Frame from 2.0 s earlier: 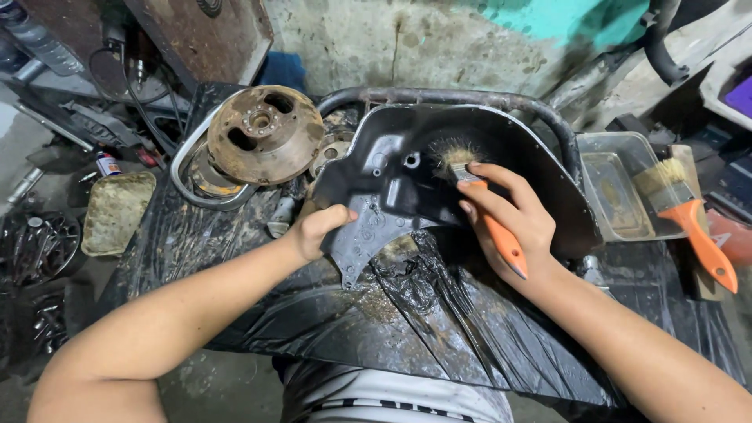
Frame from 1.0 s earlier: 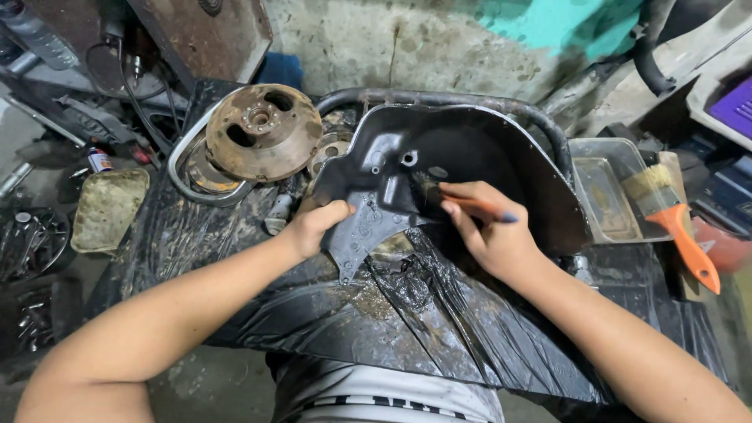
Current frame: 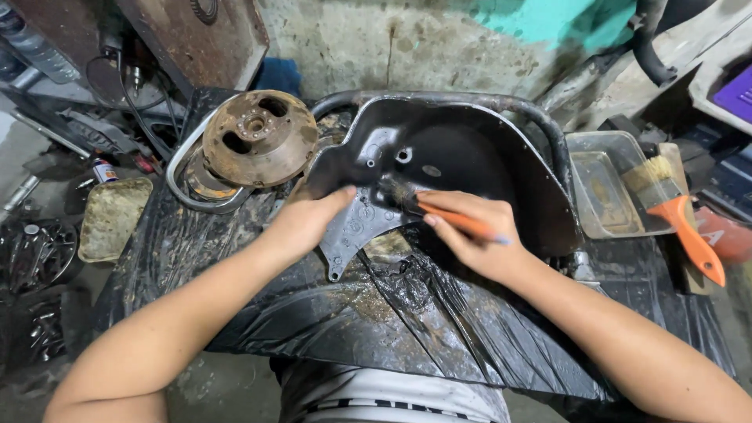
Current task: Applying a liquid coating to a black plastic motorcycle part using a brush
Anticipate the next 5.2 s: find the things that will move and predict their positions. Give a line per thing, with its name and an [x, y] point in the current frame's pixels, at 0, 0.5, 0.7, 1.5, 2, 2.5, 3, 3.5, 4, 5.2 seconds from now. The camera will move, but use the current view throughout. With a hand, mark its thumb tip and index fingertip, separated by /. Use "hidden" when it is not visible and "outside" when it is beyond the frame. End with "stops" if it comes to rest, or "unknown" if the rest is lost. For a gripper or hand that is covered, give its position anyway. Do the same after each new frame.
orange-handled brush with dark, frayed bristles: [441, 214] [444, 207] [461, 205] [449, 201] [451, 199] [454, 196] [469, 192] [471, 194] [469, 192] [462, 198]
left hand: [363, 206]/[353, 191] [354, 201]/[353, 197] [355, 200]/[351, 192] [351, 202]/[351, 191] [349, 200]/[348, 190] [365, 191]/[365, 178] [353, 192]/[348, 192] [350, 194]/[348, 200] [351, 195]/[352, 192] [353, 194]/[350, 194]
right hand: [426, 216]/[419, 202] [431, 207]/[423, 195] [448, 205]/[440, 192] [434, 207]/[428, 184] [438, 206]/[431, 180] [437, 207]/[431, 180] [448, 204]/[439, 193] [451, 221]/[429, 199] [468, 247]/[429, 192] [444, 240]/[438, 208]

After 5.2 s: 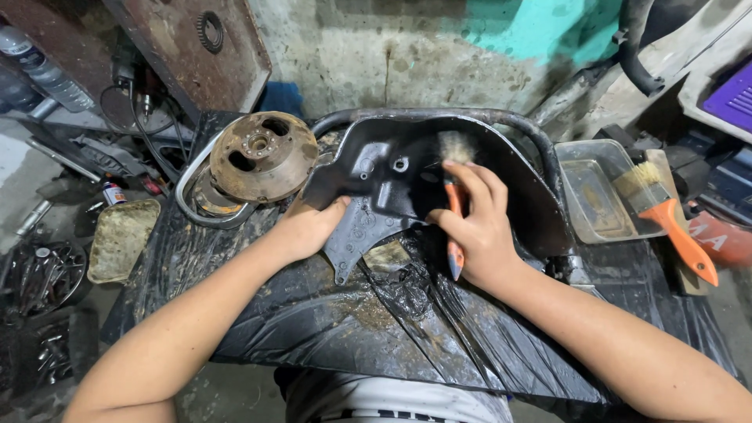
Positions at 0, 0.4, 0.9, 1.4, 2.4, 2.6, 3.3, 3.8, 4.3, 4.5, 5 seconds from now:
orange-handled brush with dark, frayed bristles: [454, 203] [446, 213] [463, 203] [452, 195] [440, 211] [439, 208] [449, 203] [443, 202] [442, 212] [437, 210] [418, 211]
left hand: [351, 204]/[349, 205] [353, 196]/[346, 198] [358, 198]/[349, 195] [357, 188]/[360, 182] [332, 207]/[341, 213] [333, 203]/[344, 207] [335, 204]/[343, 209] [334, 206]/[344, 210] [347, 207]/[353, 198] [350, 220]/[338, 239] [349, 214]/[344, 233]
right hand: [438, 244]/[432, 215] [439, 234]/[425, 220] [453, 216]/[435, 216] [449, 214]/[434, 193] [444, 234]/[429, 228] [442, 227]/[429, 221] [447, 219]/[434, 210] [439, 213]/[427, 207] [448, 233]/[431, 221] [441, 231]/[423, 221] [416, 226]/[397, 217]

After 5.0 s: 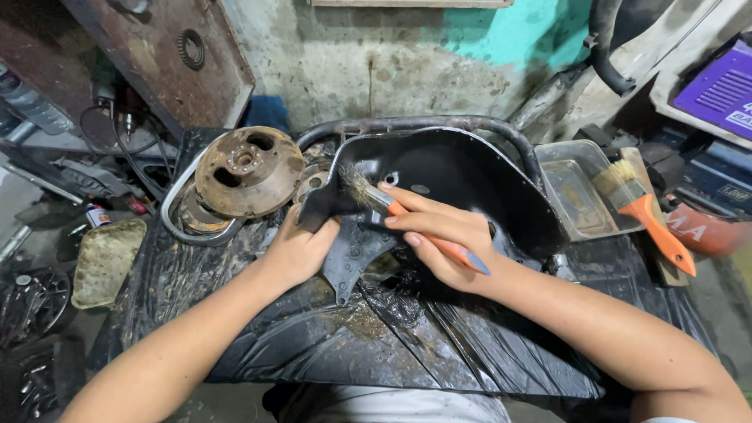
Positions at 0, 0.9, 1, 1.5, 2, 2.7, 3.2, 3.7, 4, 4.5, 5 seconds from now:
orange-handled brush with dark, frayed bristles: [408, 219] [414, 210] [419, 215] [465, 208] [454, 207] [449, 228] [455, 225] [445, 223] [429, 233] [405, 259] [407, 251]
left hand: [340, 224]/[336, 243] [335, 224]/[338, 234] [333, 228]/[339, 235] [332, 233]/[341, 235] [331, 225]/[338, 222] [349, 241]/[342, 218] [351, 238]/[339, 228] [350, 210]/[354, 202] [340, 209]/[354, 201] [338, 216]/[350, 203] [344, 214]/[351, 204]
right hand: [406, 233]/[388, 225] [415, 227]/[400, 223] [417, 230]/[406, 224] [453, 240]/[446, 218] [450, 214]/[444, 207] [440, 224]/[437, 216] [440, 224]/[438, 214] [434, 213]/[425, 208] [420, 241]/[417, 228] [392, 276]/[386, 255] [395, 265]/[385, 248]

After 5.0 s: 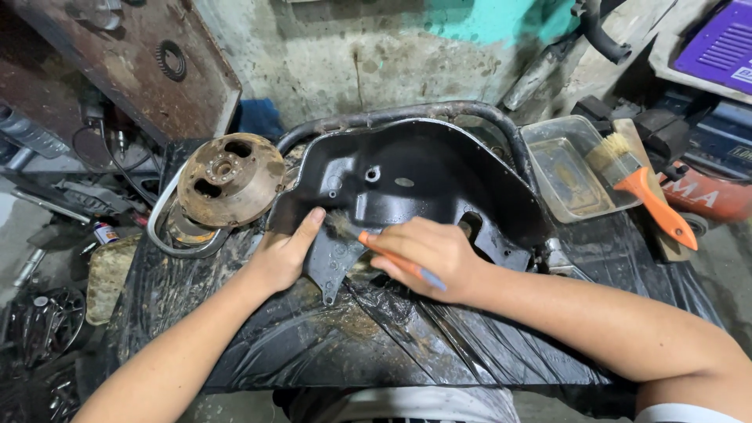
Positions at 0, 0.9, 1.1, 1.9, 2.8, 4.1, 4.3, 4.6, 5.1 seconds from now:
orange-handled brush with dark, frayed bristles: [383, 250] [393, 249] [400, 241] [401, 233] [407, 212] [395, 206] [407, 195] [399, 191] [375, 219]
left hand: [322, 216]/[332, 205] [319, 223]/[329, 210] [325, 210]/[331, 197] [325, 208]/[332, 207] [275, 231]/[275, 175] [293, 212]/[258, 168] [296, 210]/[259, 170] [295, 207]/[267, 171] [295, 210]/[270, 179]
right hand: [372, 265]/[360, 248] [388, 262]/[382, 256] [393, 253]/[392, 252] [395, 241]/[389, 242] [421, 248]/[410, 208] [409, 236]/[392, 192] [419, 219]/[405, 179] [407, 211]/[398, 177] [390, 235]/[366, 204]

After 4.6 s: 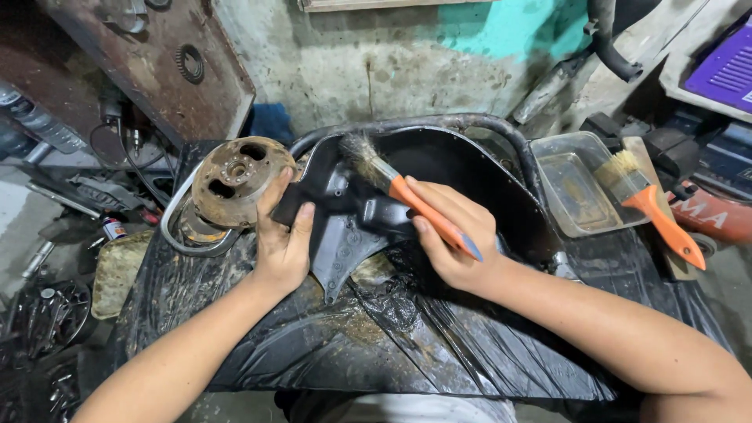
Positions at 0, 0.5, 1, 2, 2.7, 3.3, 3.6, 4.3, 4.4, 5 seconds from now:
orange-handled brush with dark, frayed bristles: [410, 197] [386, 224] [428, 196] [431, 201] [450, 218] [435, 224] [445, 180] [434, 178] [430, 186] [438, 174]
left hand: [307, 209]/[282, 173] [306, 212]/[284, 181] [307, 212]/[287, 182] [316, 205]/[308, 170] stops
right hand: [418, 217]/[410, 184] [400, 240]/[379, 209] [434, 204]/[419, 183] [431, 212]/[430, 199] [439, 226]/[453, 224] [423, 227]/[448, 227] [436, 185]/[436, 187] [428, 187]/[423, 182] [426, 194]/[426, 192] [433, 185]/[428, 181]

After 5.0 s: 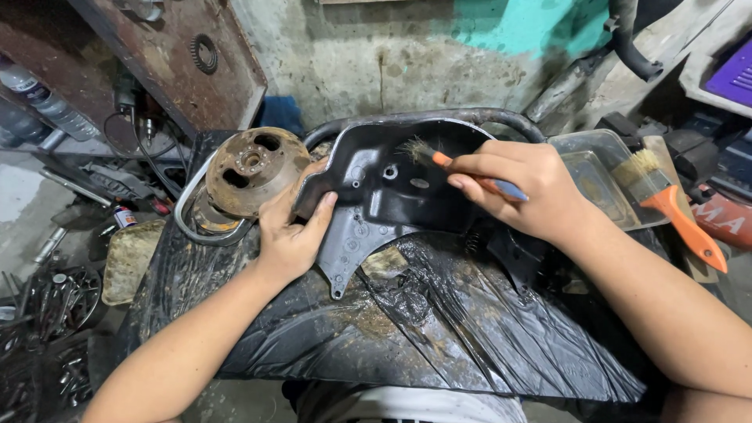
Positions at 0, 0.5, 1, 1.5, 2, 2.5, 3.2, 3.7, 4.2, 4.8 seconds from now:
orange-handled brush with dark, frayed bristles: [459, 169] [459, 186] [456, 196] [469, 184] [470, 183] [471, 176] [456, 204] [451, 207] [453, 192] [453, 192]
left hand: [331, 194]/[324, 164] [329, 197]/[323, 165] [348, 207]/[351, 174] [348, 214]/[347, 221] [346, 214]/[337, 228] [348, 212]/[340, 229] [347, 207]/[338, 229] [342, 209]/[339, 226] stops
right hand: [454, 180]/[448, 177] [452, 190]/[463, 194] [454, 189]/[472, 197] [462, 183]/[477, 193] [463, 183]/[478, 195] [463, 178]/[468, 186] [449, 203]/[469, 207] [445, 211]/[466, 209] [447, 201]/[453, 197] [446, 199]/[454, 198]

